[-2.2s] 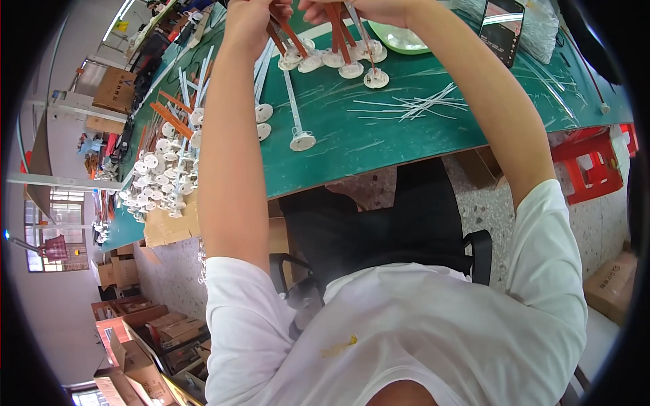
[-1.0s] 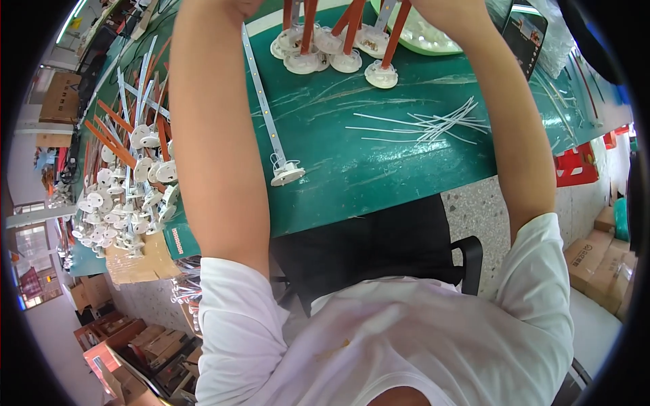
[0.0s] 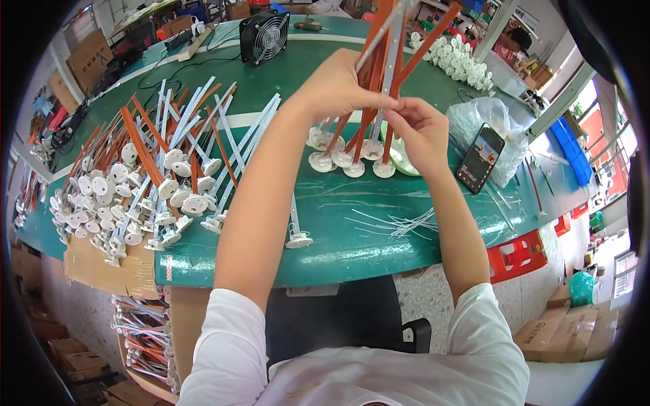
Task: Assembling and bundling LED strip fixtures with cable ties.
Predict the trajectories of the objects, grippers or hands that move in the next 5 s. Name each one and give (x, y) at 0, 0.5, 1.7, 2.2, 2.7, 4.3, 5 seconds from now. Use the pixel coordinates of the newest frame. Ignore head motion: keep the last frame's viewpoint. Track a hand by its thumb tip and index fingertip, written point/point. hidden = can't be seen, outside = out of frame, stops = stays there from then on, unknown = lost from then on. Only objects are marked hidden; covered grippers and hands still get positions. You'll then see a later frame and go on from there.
bundle of orange and white LED strip fixtures: (371, 86) (349, 73) (208, 63) (189, 61) (239, 50) (341, 60) (381, 59)
single LED strip fixture with round white base: (404, 76) (433, 101) (271, 171) stops
left hand: (393, 106)/(385, 87) (376, 81)/(372, 77) (166, 41)/(165, 53) (147, 59)/(171, 42) (183, 6)/(177, 25) (362, 8)/(354, 2) outside
right hand: (386, 114)/(389, 107) (421, 97)/(421, 98) (241, 117)/(250, 49) (228, 146)/(234, 70) (378, 24)/(384, 7) outside (440, 30)/outside

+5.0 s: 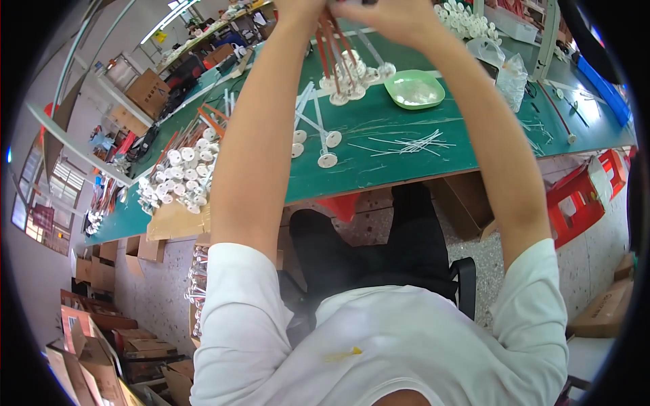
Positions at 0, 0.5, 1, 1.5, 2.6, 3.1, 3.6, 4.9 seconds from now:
bundle of orange and white LED strip fixtures: (330, 30) (435, 169) (438, 261) (404, 265) (358, 243) (367, 239) (382, 240) (392, 238)
thin white cable tie: hidden hidden hidden hidden (370, 145) (381, 106) (388, 234) (378, 251)
left hand: outside (426, 245)/(392, 132) (427, 314)/(436, 305) (409, 287)/(416, 272) (359, 252)/(371, 254) (365, 249)/(378, 253) (378, 253)/(376, 230) (387, 252)/(400, 256)
right hand: (335, 6)/outside (382, 159)/(402, 157) (426, 269)/(431, 269) (408, 244)/(418, 246) (383, 143)/(381, 134) (382, 110)/(382, 109) (391, 233)/(388, 232) (396, 253)/(405, 251)

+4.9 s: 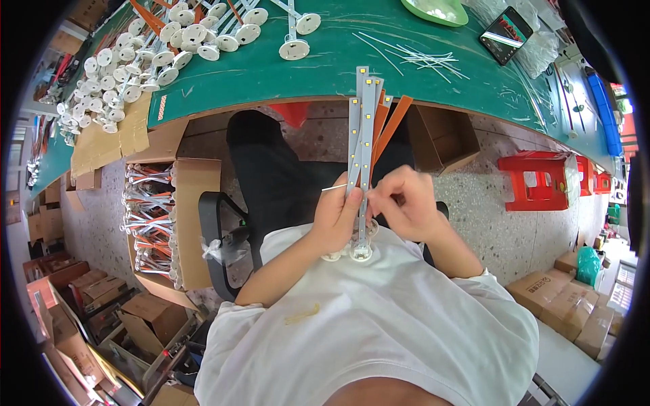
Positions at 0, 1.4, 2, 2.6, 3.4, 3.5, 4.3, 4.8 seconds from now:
bundle of orange and white LED strip fixtures: (363, 167) (354, 158) (363, 164) (371, 178) (371, 174) (362, 167) (368, 179) (346, 187)
thin white cable tie: (347, 187) (343, 175) (349, 184) (360, 193) (348, 188) (346, 187) (349, 195) (333, 195)
left hand: (356, 187)/(370, 191) (337, 175)/(341, 167) (338, 178)/(358, 188) (354, 189)/(361, 194) (345, 196)/(343, 180) (339, 185)/(338, 176) (348, 196)/(351, 183) (338, 200)/(339, 175)
right hand: (371, 192)/(384, 193) (354, 180)/(354, 175) (357, 183)/(357, 190) (378, 203)/(378, 188) (353, 194)/(352, 198) (364, 185)/(362, 182) (368, 202)/(371, 190) (349, 199)/(342, 191)

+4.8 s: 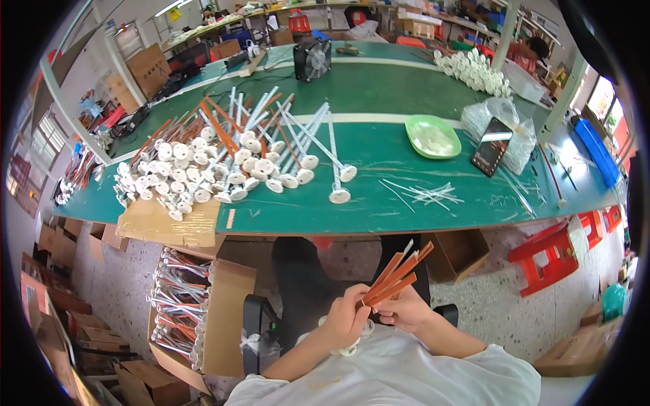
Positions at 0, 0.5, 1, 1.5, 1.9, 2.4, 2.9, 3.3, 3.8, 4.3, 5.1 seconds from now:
bundle of orange and white LED strip fixtures: (376, 294) (254, 256) (135, 329) (156, 326) (167, 330) (167, 318) (173, 326) stops
thin white cable tie: (365, 302) (264, 275) hidden hidden hidden hidden hidden hidden hidden hidden hidden
second bundle of orange and white LED strip fixtures: (229, 132) (229, 132) (229, 132) (229, 132) (229, 132) (229, 132) (229, 132) (229, 132) (229, 132) (229, 132) (245, 116)
left hand: (368, 305)/(369, 288) (255, 275)/(273, 273) (137, 331)/(143, 336) (165, 338)/(164, 335) (178, 337)/(178, 336) (179, 326)/(179, 324) (176, 330)/(173, 319) (178, 322)/(163, 330) (194, 332)/(190, 335) (188, 305)/(175, 300) (210, 170)/(195, 165)
right hand: (376, 305)/(371, 299) (338, 244)/(336, 239) (339, 203)/(340, 195) (354, 195)/(356, 188) (317, 204)/(336, 198) (308, 207)/(333, 202) (359, 192)/(363, 183) (359, 193)/(364, 184) (334, 208)/(334, 201) (266, 134)/(287, 126) (244, 104)/(239, 108)

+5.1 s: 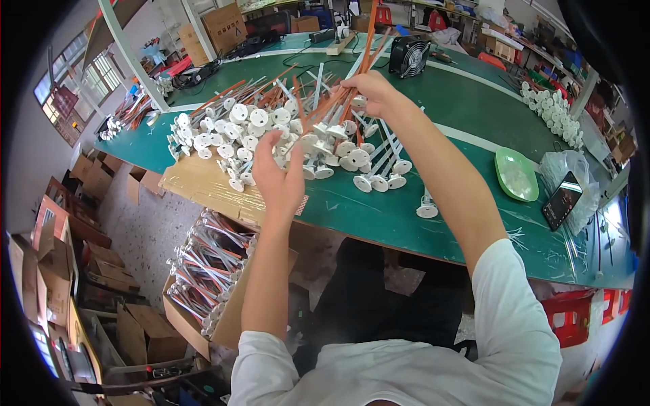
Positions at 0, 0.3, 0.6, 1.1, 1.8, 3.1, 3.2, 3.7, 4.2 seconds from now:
second bundle of orange and white LED strip fixtures: (345, 96) (377, 82) (421, 89) (466, 98) (443, 93) (480, 75) (481, 78) (473, 76) (458, 66)
left hand: (296, 144)/(277, 134) (296, 123)/(287, 113) (338, 108)/(348, 111) (478, 122)/(462, 79) (452, 81)/(447, 82) (492, 81)/(484, 83) (493, 78)/(484, 81) (479, 53)/(478, 61) (456, 36)/(459, 46)
right hand: (343, 82)/(336, 85) (375, 61)/(368, 65) (413, 67)/(412, 71) (454, 67)/(450, 63) (483, 95)/(484, 98) (512, 73)/(504, 82) (494, 84)/(489, 91) (499, 71)/(489, 73) (465, 92)/(469, 77)

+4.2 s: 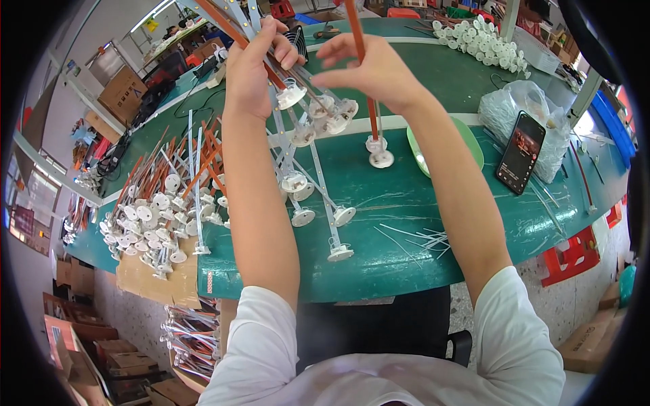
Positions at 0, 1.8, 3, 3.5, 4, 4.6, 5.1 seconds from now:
second bundle of orange and white LED strip fixtures: (274, 66) (292, 69) (339, 71) (349, 83) (450, 355) (440, 354) (437, 367)
left hand: (269, 22)/(285, 30) (285, 21)/(292, 28) (369, 39)/(356, 41) outside unknown
right hand: (318, 86)/(324, 58) (314, 116)/(320, 93) outside outside (510, 230)/(452, 170) (433, 351)/(440, 353) (428, 383)/(427, 377)

